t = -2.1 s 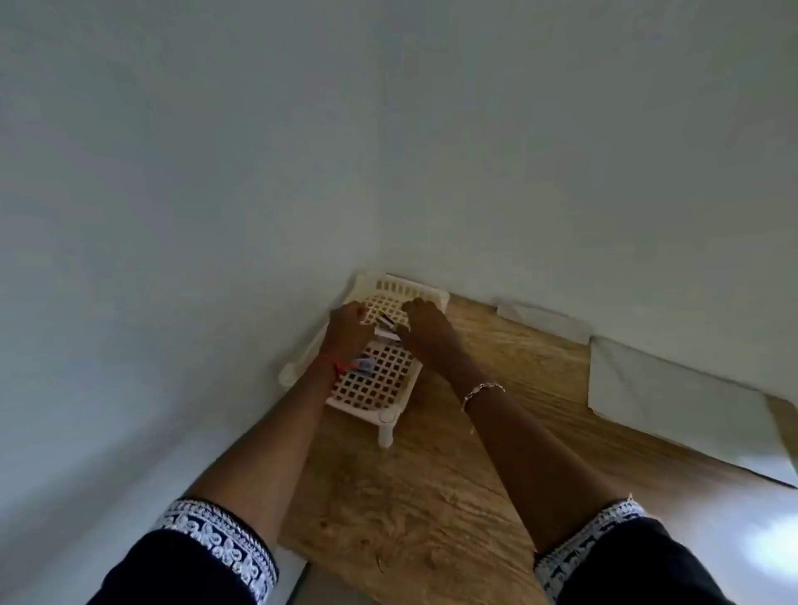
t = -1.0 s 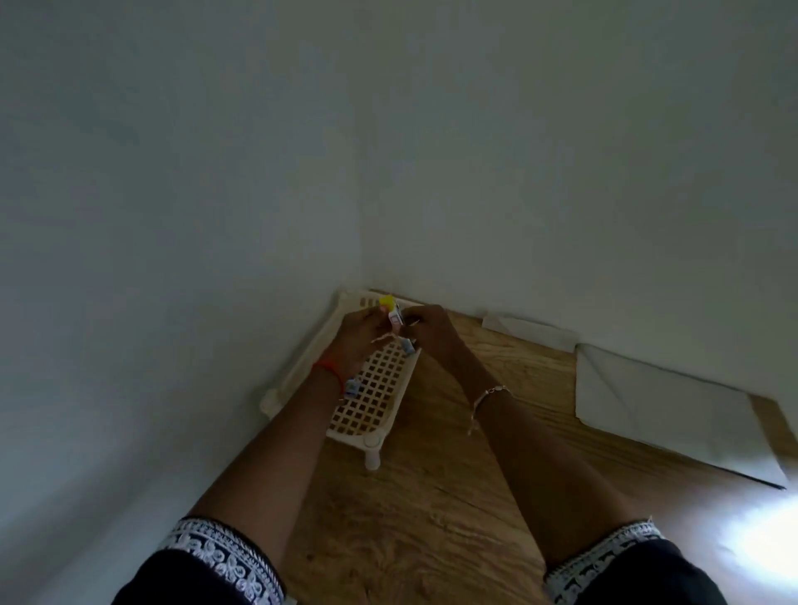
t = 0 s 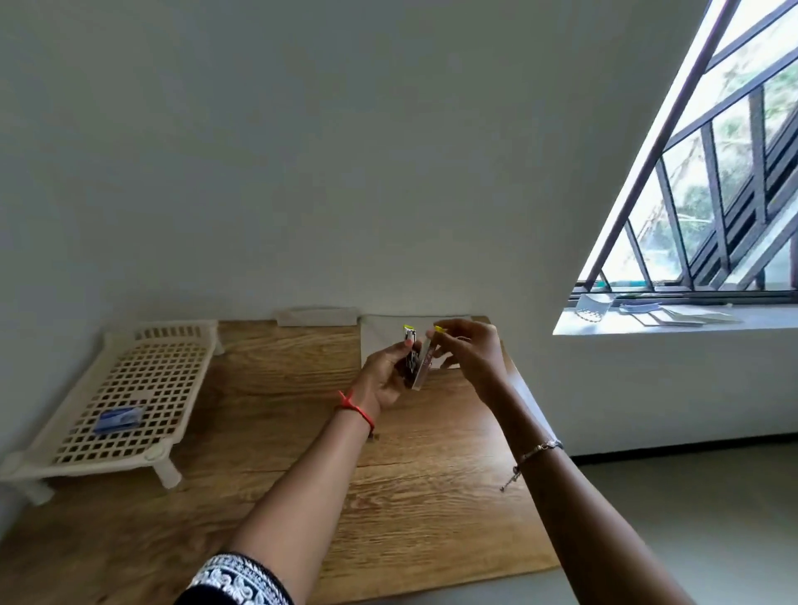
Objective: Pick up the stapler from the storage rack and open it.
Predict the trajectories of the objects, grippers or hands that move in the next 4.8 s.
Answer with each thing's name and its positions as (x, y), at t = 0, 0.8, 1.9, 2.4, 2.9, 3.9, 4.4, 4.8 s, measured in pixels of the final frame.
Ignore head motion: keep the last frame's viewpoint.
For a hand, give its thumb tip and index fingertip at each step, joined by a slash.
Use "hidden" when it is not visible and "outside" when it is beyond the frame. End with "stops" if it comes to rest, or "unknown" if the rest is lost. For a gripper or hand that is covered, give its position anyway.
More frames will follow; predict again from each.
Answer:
metal stapler with yellow tips: (419, 358) (432, 381) (433, 383) (430, 381) (438, 389) (438, 380) (440, 405) (440, 422)
left hand: (412, 340)/(421, 346) (408, 338)/(420, 339) (426, 337)/(436, 337) (417, 334)/(436, 335) (424, 339)/(435, 343) (415, 332)/(427, 333) (412, 374)/(429, 371) (422, 410)/(419, 410)
right hand: (427, 333)/(431, 331) (451, 444)/(455, 433) (427, 329)/(425, 321) (424, 343)/(426, 346) (427, 343)/(434, 350) (433, 366)/(440, 362) (437, 409)/(443, 402) (444, 435)/(447, 433)

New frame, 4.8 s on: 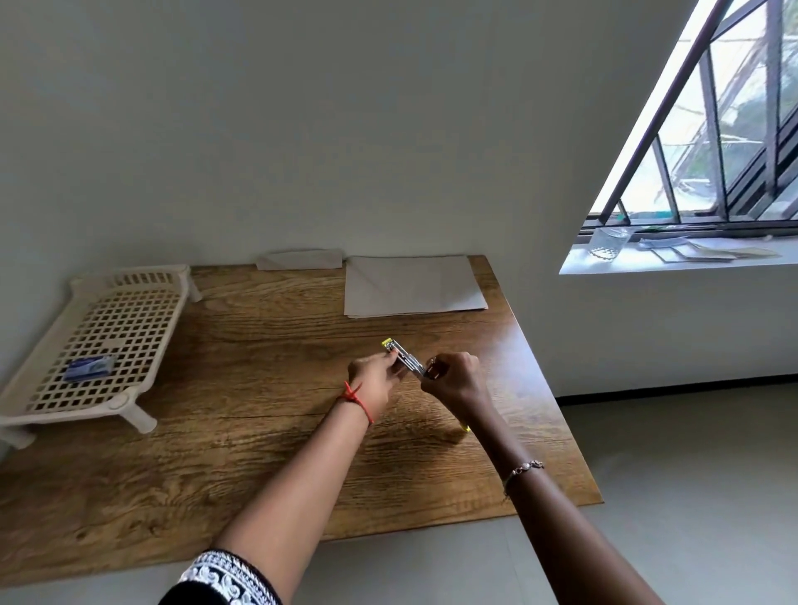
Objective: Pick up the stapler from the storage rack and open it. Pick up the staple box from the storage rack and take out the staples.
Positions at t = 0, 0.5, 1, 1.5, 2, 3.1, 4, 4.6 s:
small blue staple box: (88, 367) (88, 367) (88, 367) (88, 367) (88, 367) (113, 306) (347, 251) (353, 259)
left hand: (400, 356)/(400, 356) (389, 377)/(392, 380) (374, 379)/(379, 382) (332, 354)/(341, 361) (199, 314)/(204, 324) (100, 313)/(109, 295) (336, 244)/(350, 239) (339, 247)/(354, 240)
right hand: (423, 383)/(426, 380) (423, 391)/(424, 379) (419, 391)/(418, 378) (415, 370)/(405, 354) (290, 338)/(284, 337) (125, 321)/(136, 304) (359, 272)/(353, 266) (370, 287)/(368, 290)

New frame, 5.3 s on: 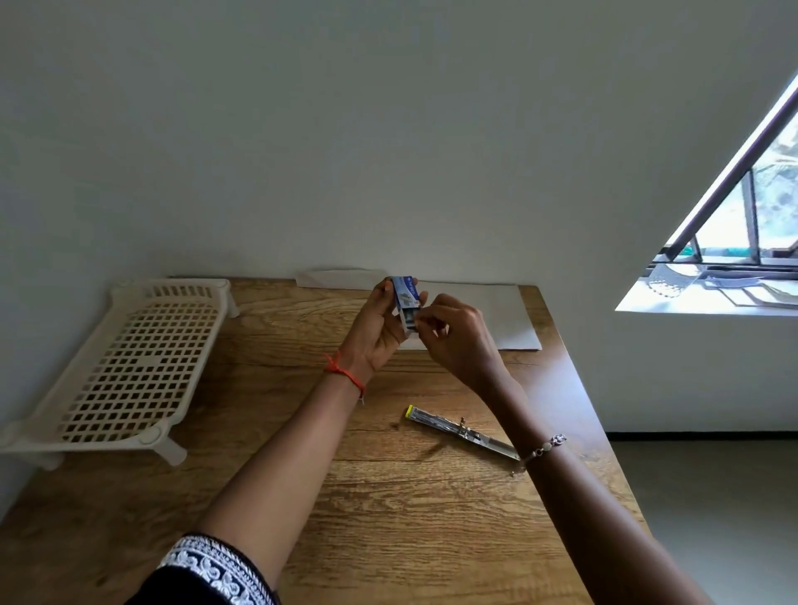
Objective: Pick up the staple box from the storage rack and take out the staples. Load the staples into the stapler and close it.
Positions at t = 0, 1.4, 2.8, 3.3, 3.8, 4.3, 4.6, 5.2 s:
small blue staple box: (407, 299) (404, 297) (298, 287) (154, 345) (133, 383) stops
strip of staples: hidden hidden hidden hidden hidden hidden (413, 345) (467, 395)
left hand: (390, 285)/(410, 280) (390, 284)/(411, 280) (284, 291)/(301, 279) (129, 351)/(127, 346) (102, 384)/(104, 387) (241, 318)/(250, 304) (396, 386)/(401, 355) (425, 421)/(434, 403)
right hand: (418, 318)/(415, 314) (414, 324)/(414, 313) (294, 304)/(311, 288) (160, 358)/(173, 346) (146, 390)/(150, 368) (278, 331)/(268, 319) (419, 351)/(413, 340) (468, 398)/(468, 405)

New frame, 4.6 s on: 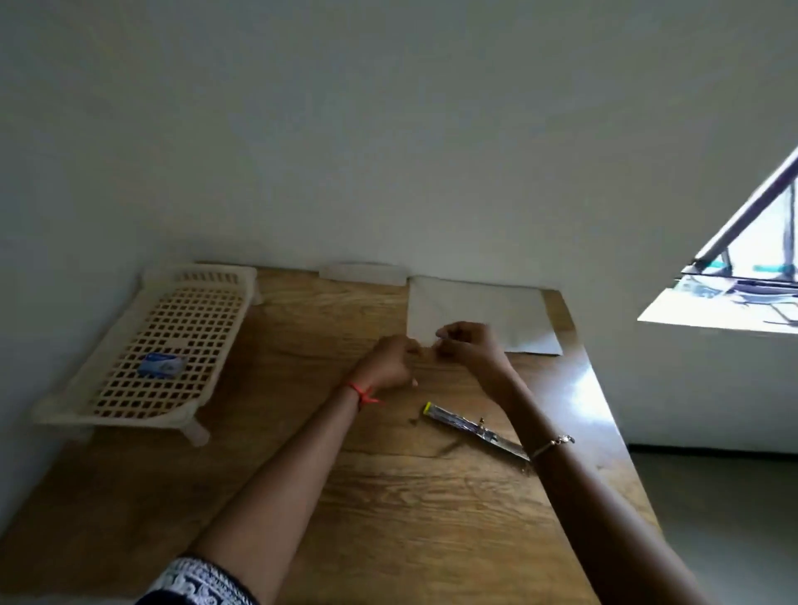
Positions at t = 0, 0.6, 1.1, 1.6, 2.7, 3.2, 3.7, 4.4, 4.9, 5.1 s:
metal stapler with yellow tips: (478, 430) (524, 443) (520, 434) (526, 362) (494, 254) (498, 252) (503, 264) (505, 276) (511, 325) (510, 350)
strip of staples: (436, 343) (487, 396) hidden hidden (522, 222) (503, 218) (486, 219) (480, 225) hidden hidden
left hand: (417, 383)/(423, 352) (443, 419)/(453, 401) (445, 398)/(457, 388) (477, 340)/(484, 329) (454, 209)/(475, 208) (464, 212)/(482, 209) (470, 222)/(489, 219) (469, 226)/(488, 225) (471, 262)/(486, 265) (470, 289)/(485, 294)
right hand: (442, 349)/(437, 338) (488, 399)/(487, 406) (463, 404)/(472, 419) (469, 336)/(469, 359) (528, 228)/(509, 212) (501, 214)/(504, 200) (481, 228)/(489, 212) (479, 226)/(487, 214) (478, 261)/(474, 252) (478, 290)/(474, 282)

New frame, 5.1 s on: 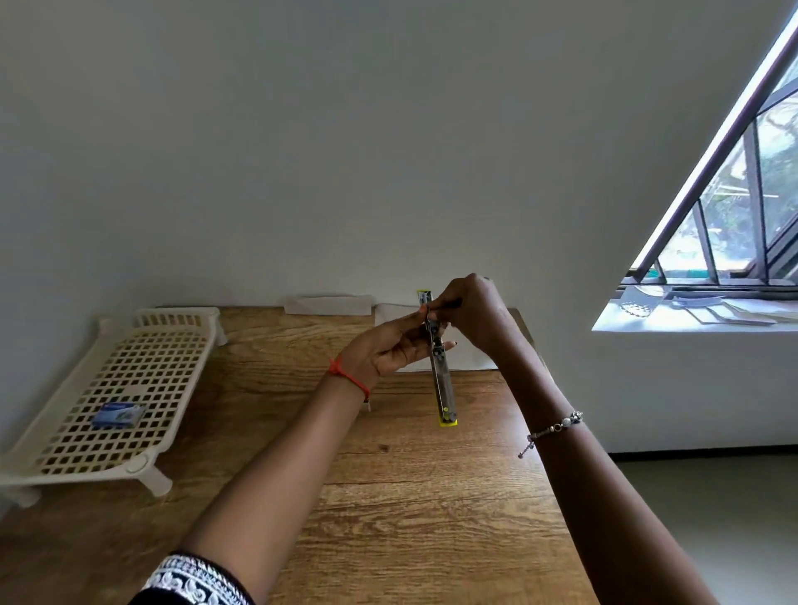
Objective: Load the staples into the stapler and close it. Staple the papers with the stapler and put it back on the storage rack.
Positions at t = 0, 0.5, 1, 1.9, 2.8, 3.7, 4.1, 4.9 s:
metal stapler with yellow tips: (438, 355) (443, 380) (442, 397) (438, 401) (427, 387) (434, 372) (446, 402) (388, 335)
left hand: (425, 310)/(439, 314) (426, 338)/(448, 343) (425, 379)/(439, 383) (418, 367)/(433, 369) (407, 351)/(418, 350) (420, 376)/(439, 375) (403, 391)/(413, 386) (343, 331)/(348, 328)
right hand: (431, 311)/(428, 304) (438, 341)/(435, 334) (449, 351)/(450, 360) (430, 366)/(433, 354) (432, 416)/(424, 335) (429, 354)/(421, 367) (435, 380)/(434, 387) (374, 326)/(376, 325)

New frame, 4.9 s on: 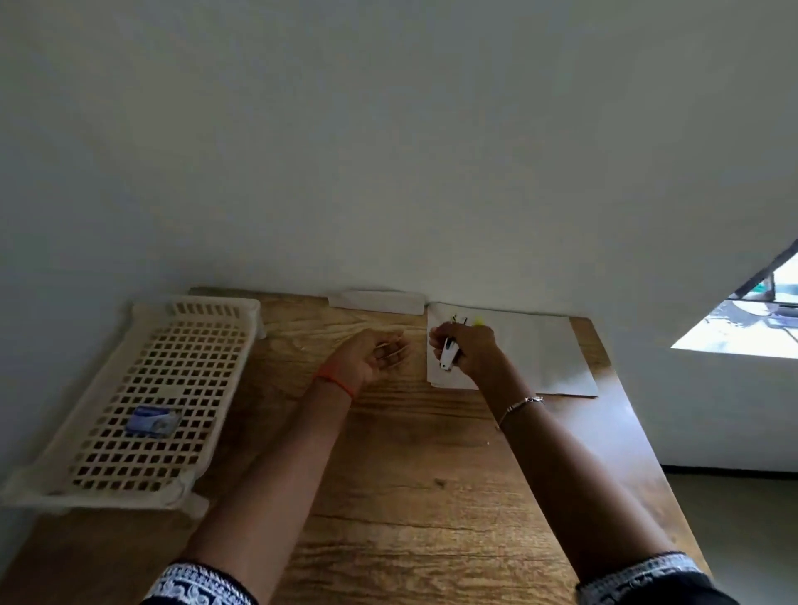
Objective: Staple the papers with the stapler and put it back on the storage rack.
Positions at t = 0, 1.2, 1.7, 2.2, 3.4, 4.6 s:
metal stapler with yellow tips: (450, 349) (441, 304) (501, 311) (527, 382) (546, 401) (544, 378)
folded white paper strip: (377, 301) (380, 282) (423, 274) (477, 301) (496, 352) (441, 315)
left hand: (398, 340)/(405, 339) (393, 285)/(394, 283) (451, 274)/(447, 275) (510, 307)/(499, 309) (562, 357)/(548, 358) (477, 318)/(459, 310)
right hand: (433, 335)/(437, 336) (417, 291)/(425, 288) (489, 296)/(492, 296) (514, 384)/(502, 358) (529, 375)/(535, 382) (525, 344)/(519, 344)

